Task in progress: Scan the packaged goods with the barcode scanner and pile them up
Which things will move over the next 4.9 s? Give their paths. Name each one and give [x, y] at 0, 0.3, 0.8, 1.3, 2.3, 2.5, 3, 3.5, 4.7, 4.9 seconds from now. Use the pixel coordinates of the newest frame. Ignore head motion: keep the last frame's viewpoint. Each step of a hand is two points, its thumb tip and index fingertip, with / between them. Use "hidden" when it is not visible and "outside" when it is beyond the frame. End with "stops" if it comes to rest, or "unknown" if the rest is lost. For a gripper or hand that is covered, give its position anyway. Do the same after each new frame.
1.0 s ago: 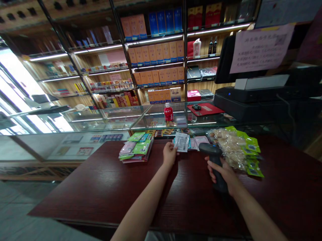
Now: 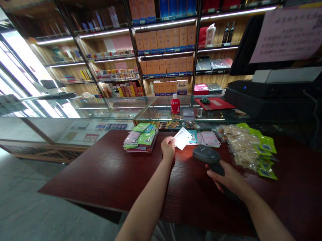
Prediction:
black handheld barcode scanner: [214, 165] [214, 164] [219, 160] [219, 161] [225, 159] [226, 159] [226, 157] [222, 158] [226, 157] [227, 158]
white snack packet: [182, 138] [182, 138] [169, 137] [167, 137] [161, 136] stops
blue snack packet: [192, 136] [192, 136] [192, 136] [192, 136] [192, 136] [192, 136] [197, 131] [186, 133] [178, 133] [178, 134]
left hand: [175, 140]/[176, 139] [175, 139]/[175, 139] [164, 139]/[163, 137] [172, 145]/[173, 142] [176, 143]/[176, 139] [182, 140]/[182, 138] [193, 140]/[184, 134] [183, 140]/[178, 140] [179, 140]/[175, 141] [178, 140]/[175, 141]
right hand: [206, 171]/[206, 168] [206, 169]/[207, 166] [212, 163]/[212, 160] [211, 163]/[211, 160] [214, 157]/[216, 156] [215, 155]/[217, 155] [216, 154]/[217, 154] [214, 158]/[213, 154] [217, 159]/[215, 154] [217, 159]/[216, 154]

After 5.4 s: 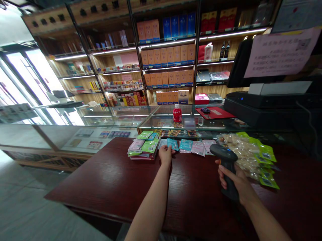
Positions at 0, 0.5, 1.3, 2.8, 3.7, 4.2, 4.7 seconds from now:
blue snack packet: [186, 145] [186, 145] [192, 141] stops
left hand: [171, 145]/[171, 146] [178, 152]/[179, 149] [191, 146]/[187, 143] [187, 146]/[181, 145] [189, 147]/[185, 147] [193, 151]/[185, 152] [193, 152]/[186, 153]

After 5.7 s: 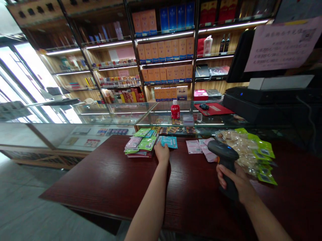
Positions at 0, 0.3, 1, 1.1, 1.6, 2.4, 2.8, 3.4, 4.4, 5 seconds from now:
black handheld barcode scanner: [226, 162] [226, 162] [225, 162] [225, 162] [228, 160] [232, 158] [231, 158] [217, 166] [226, 162] [226, 162]
pink snack packet: [194, 147] [194, 147] [194, 147] [194, 147] [194, 147] [197, 143] [198, 145] [185, 139] [180, 138] [176, 140]
left hand: [166, 144]/[164, 142] [175, 149]/[173, 143] [176, 146]/[172, 141] [177, 145]/[171, 140] [176, 144]/[171, 140] [199, 150]/[187, 143] [193, 149]/[189, 145] [184, 145]/[181, 146] [178, 144]/[177, 143] [181, 149]/[182, 147]
right hand: [218, 165]/[217, 162] [218, 165]/[217, 162] [217, 165]/[217, 162] [217, 165]/[217, 162] [220, 162]/[219, 159] [223, 158]/[222, 156] [223, 158]/[222, 156] [209, 167]/[210, 165] [216, 162]/[217, 161] [216, 163]/[217, 161]

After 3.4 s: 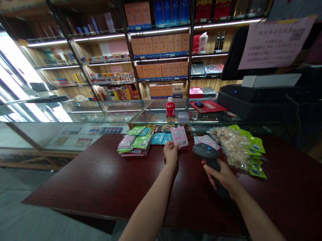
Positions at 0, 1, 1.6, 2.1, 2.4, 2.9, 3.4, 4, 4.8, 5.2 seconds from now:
black handheld barcode scanner: [211, 163] [220, 159] [219, 159] [219, 159] [221, 158] [233, 155] [236, 152] [235, 153] [214, 164] [215, 163]
pink snack packet: [180, 137] [174, 136] [171, 138] [168, 137] stops
pink snack packet: [207, 141] [207, 141] [207, 141] [207, 141] [207, 141] [207, 141] [212, 140] [198, 135] [180, 142] [180, 142]
left hand: [179, 143]/[175, 144] [172, 142]/[172, 141] [176, 147]/[177, 145] [178, 146]/[177, 142] [177, 147]/[176, 142] [195, 147]/[194, 143] [209, 144]/[201, 139] [193, 138]/[187, 136] [176, 141]/[174, 141] [176, 140]/[173, 141]
right hand: [203, 164]/[204, 162] [210, 159]/[211, 158] [210, 160]/[211, 158] [210, 159]/[211, 158] [212, 158]/[213, 156] [222, 151]/[224, 152] [225, 149]/[227, 150] [224, 152]/[224, 150] [206, 165]/[208, 165] [206, 164]/[208, 162]

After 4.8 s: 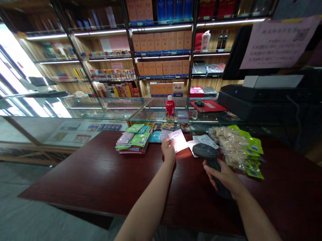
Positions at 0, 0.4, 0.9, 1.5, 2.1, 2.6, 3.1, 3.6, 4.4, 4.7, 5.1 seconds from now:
black handheld barcode scanner: [211, 163] [213, 163] [216, 159] [217, 161] [216, 161] [218, 159] [224, 157] [223, 156] [210, 163] [211, 163] [217, 160]
pink snack packet: [178, 141] [178, 140] [178, 141] [158, 146] [157, 148] [152, 150] stops
pink snack packet: [193, 149] [193, 149] [193, 149] [193, 149] [193, 149] [193, 149] [193, 149] [199, 147] [177, 139] [177, 139] [180, 141]
left hand: [175, 139]/[173, 140] [175, 139]/[172, 140] [172, 138]/[170, 140] [158, 148]/[155, 145] [166, 158]/[169, 155] [158, 157]/[162, 153] [192, 151]/[187, 142] [197, 152]/[189, 142] [175, 141]/[173, 139] [175, 141]/[172, 139] [176, 142]/[175, 138]
right hand: [203, 165]/[205, 164] [204, 163]/[205, 162] [208, 159]/[209, 158] [207, 160]/[209, 159] [206, 161]/[208, 159] [208, 160]/[210, 158] [214, 155]/[216, 155] [213, 153]/[215, 153] [203, 165]/[204, 163] [203, 164]/[205, 164] [208, 159]/[209, 158]

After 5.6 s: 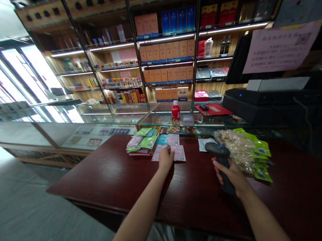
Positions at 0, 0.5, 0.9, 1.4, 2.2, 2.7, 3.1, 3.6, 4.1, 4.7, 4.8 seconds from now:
black handheld barcode scanner: [221, 161] [221, 161] [222, 161] [231, 157] [246, 152] [247, 152] [236, 154] [227, 160] [229, 159] [233, 157] [233, 157]
pink snack packet: [178, 153] [178, 154] [173, 152] stops
white snack packet: [213, 143] [213, 143] [213, 143] [213, 143] [217, 142] [217, 137] [199, 139] [196, 139] stops
left hand: [173, 152]/[174, 152] [190, 161]/[186, 154] [179, 159]/[180, 156] [181, 156]/[183, 149] [214, 146]/[204, 140] [215, 148]/[209, 139] [197, 144]/[190, 142] stops
right hand: [212, 160]/[214, 160] [212, 161]/[214, 159] [212, 160]/[215, 159] [221, 154]/[222, 154] [236, 150]/[236, 149] [236, 149]/[237, 149] [228, 154]/[226, 150] [220, 160]/[219, 158] [222, 159]/[222, 159] [226, 156]/[224, 156] [226, 156]/[224, 156]

